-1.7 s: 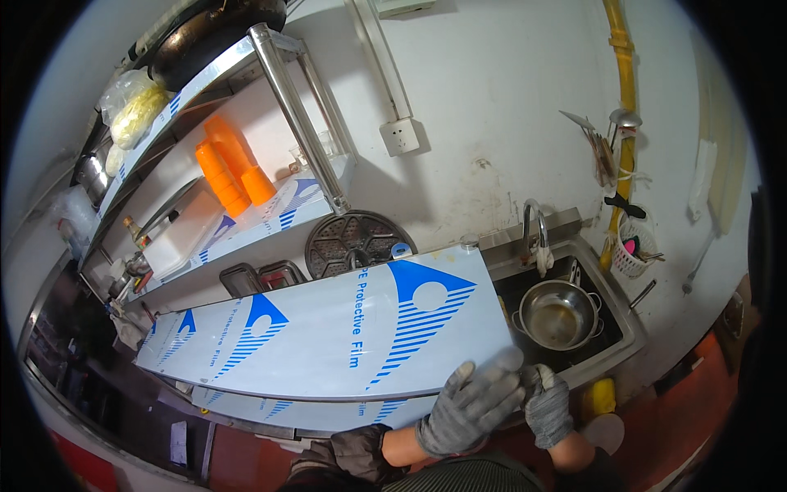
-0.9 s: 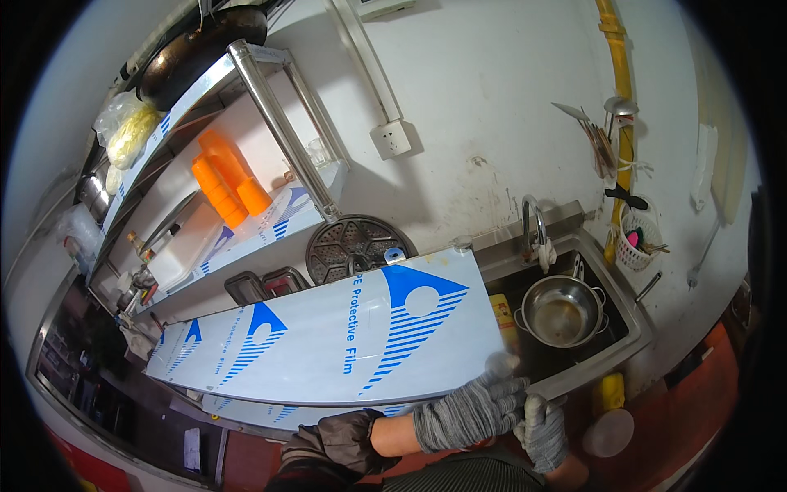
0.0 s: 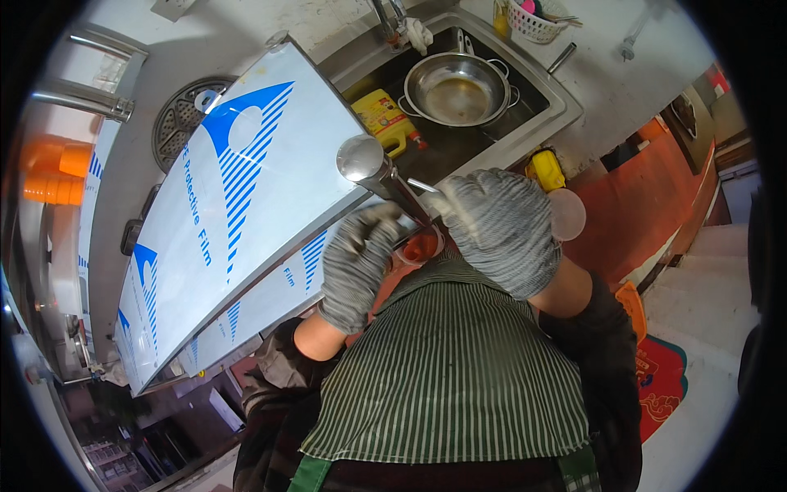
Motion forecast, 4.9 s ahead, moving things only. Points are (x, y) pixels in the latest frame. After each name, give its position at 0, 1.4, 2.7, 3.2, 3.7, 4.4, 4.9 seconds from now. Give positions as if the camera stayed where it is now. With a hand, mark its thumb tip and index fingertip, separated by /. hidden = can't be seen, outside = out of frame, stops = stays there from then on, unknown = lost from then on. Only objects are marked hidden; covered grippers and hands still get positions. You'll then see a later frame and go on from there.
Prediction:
left hand: (394, 222)/(394, 208) (413, 198)/(410, 183) (453, 164)/(436, 143) (449, 180)/(429, 152) (433, 178)/(422, 153) (420, 181)/(415, 137) (402, 172)/(404, 133)
right hand: (445, 217)/(451, 198) (463, 150)/(478, 178) (515, 137)/(500, 113) (498, 156)/(493, 135) (482, 149)/(474, 167) (455, 191)/(453, 155) (453, 176)/(446, 154)

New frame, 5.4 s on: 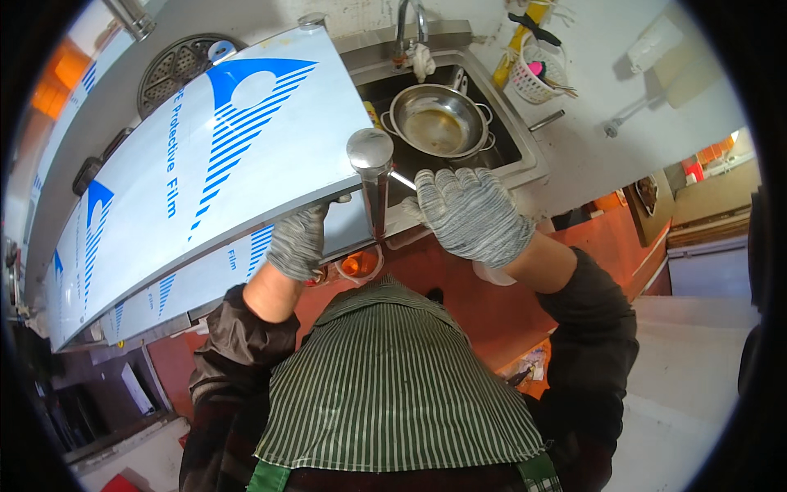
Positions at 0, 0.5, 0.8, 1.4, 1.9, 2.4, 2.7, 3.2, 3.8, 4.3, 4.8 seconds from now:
silver hex key: (403, 181) (392, 183) (393, 180) (403, 179) (409, 181) (406, 180) (416, 188) (436, 202) (410, 189) (408, 185) (414, 183)
left hand: (335, 198)/(335, 192) (321, 149)/(328, 135) (328, 146)/(335, 134) (320, 166)/(330, 155) (313, 176)/(325, 167) (301, 183)/(314, 175) (299, 183)/(313, 176) (298, 187)/(317, 180) (169, 266)/(192, 247) (235, 195)/(260, 186) (342, 125)/(359, 128)
right hand: (417, 204)/(431, 183) (409, 211)/(422, 178) (403, 197)/(411, 198) (414, 192)/(415, 183) (415, 202)/(413, 198) (411, 199)/(415, 188) (386, 229)/(385, 212) (425, 218)/(431, 208) (415, 212)/(428, 188) (418, 214)/(424, 187) (414, 204)/(420, 180)

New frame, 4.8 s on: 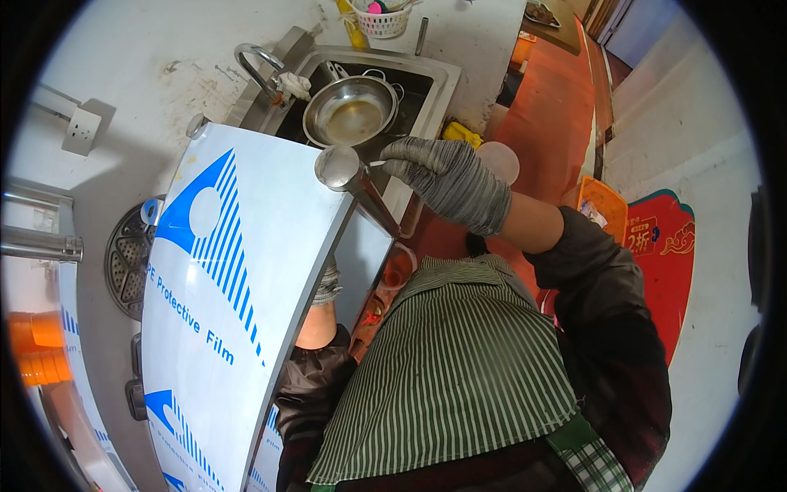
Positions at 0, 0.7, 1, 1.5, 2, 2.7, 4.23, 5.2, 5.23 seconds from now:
silver hex key: (378, 164) (389, 164) (395, 175) (445, 195) (364, 166) (354, 189) (392, 188) (363, 180) (361, 181)
left hand: (286, 176)/(300, 168) (363, 225)/(376, 226) (420, 214)/(422, 203) (442, 205)/(462, 220) (369, 235)/(394, 230) (353, 221)/(345, 214) (402, 217)/(403, 216) (360, 227)/(364, 221) (357, 227)/(360, 222)
right hand: (392, 177)/(380, 158) (404, 169)/(387, 181) (410, 194)/(384, 194) (444, 186)/(412, 168) (381, 174)/(371, 168) (368, 198)/(361, 187) (403, 203)/(381, 206) (377, 187)/(382, 179) (375, 188)/(382, 179)

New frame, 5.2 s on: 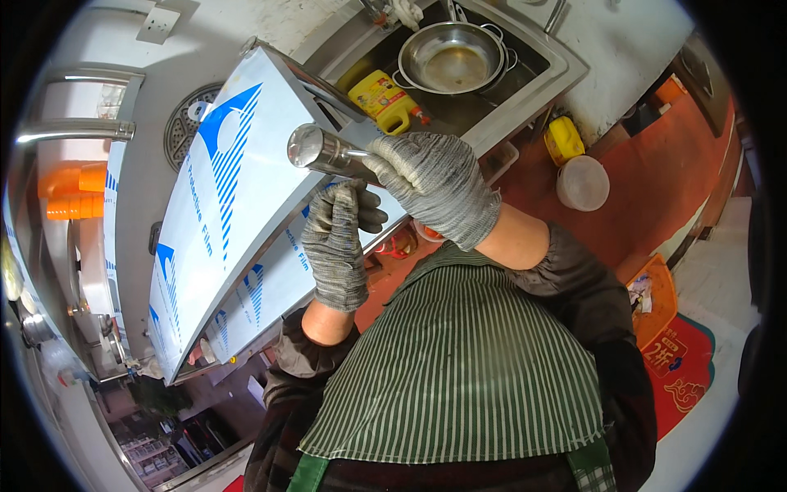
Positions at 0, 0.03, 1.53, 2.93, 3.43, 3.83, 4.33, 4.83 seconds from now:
left hand: (346, 194)/(362, 187) (344, 192)/(359, 186) (392, 206)/(393, 192) (386, 163)/(416, 159) (395, 164)/(414, 162) (400, 191)/(409, 174) (377, 178)/(395, 178) (366, 193)/(378, 187)
right hand: (368, 166)/(384, 158) (368, 167)/(384, 158) (363, 151)/(366, 162) (357, 156)/(364, 145) (417, 174)/(384, 131) (414, 194)/(406, 161) (401, 182)/(376, 145) (395, 187)/(365, 150)

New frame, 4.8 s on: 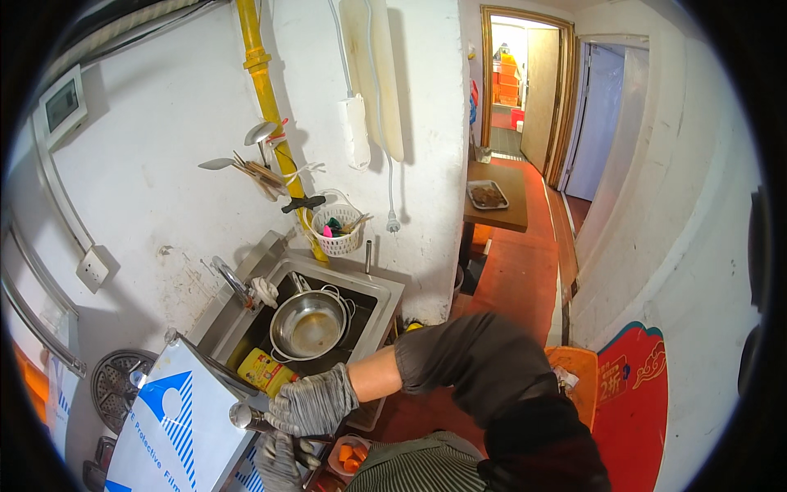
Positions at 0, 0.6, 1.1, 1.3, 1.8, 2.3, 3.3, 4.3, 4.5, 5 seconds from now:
silver hex key: hidden (274, 412) hidden hidden hidden hidden (298, 409) (275, 414) (286, 391) (283, 420)
left hand: (284, 438)/(290, 434) (268, 424)/(241, 393) (269, 422)/(257, 400) (277, 414)/(263, 394) (284, 407)/(252, 384) (285, 415)/(261, 389) (278, 416)/(260, 393) (288, 435)/(266, 426) (278, 426)/(267, 417) (271, 423)/(257, 413)
right hand: (300, 431)/(273, 414) (281, 417)/(274, 406) (288, 417)/(298, 411) (289, 411)/(302, 402) (305, 399)/(304, 390) (301, 409)/(312, 402) (299, 415)/(297, 405) (280, 420)/(275, 409) (286, 393)/(283, 389) (293, 405)/(286, 400)

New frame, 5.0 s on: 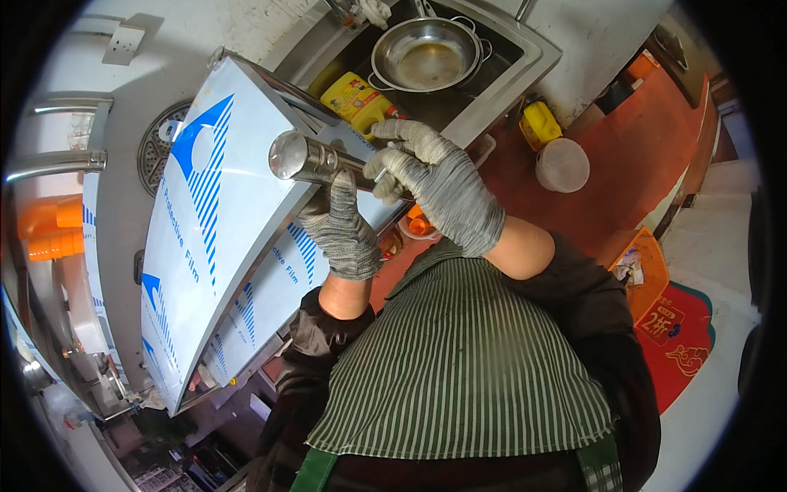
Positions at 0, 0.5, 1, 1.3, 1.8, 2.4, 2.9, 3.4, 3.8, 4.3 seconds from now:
silver hex key: (366, 170) (341, 158) (332, 161) (335, 158) hidden hidden hidden (352, 184) stops
left hand: (344, 173)/(328, 153) (343, 179)/(325, 160) (345, 178)/(325, 160) (347, 179)/(326, 159) (343, 179)/(328, 162) (343, 205)/(333, 192) (331, 180)/(334, 171) (368, 215)/(347, 197) (362, 196)/(330, 178) (345, 192)/(299, 128)
right hand: (390, 148)/(379, 138) (347, 169)/(346, 156) (354, 176)/(351, 162) (346, 163)/(347, 153) (339, 158)/(342, 157) (345, 161)/(353, 151) (335, 158)/(345, 158) (334, 149)/(341, 166) (339, 147)/(351, 166) (329, 158)/(341, 170)

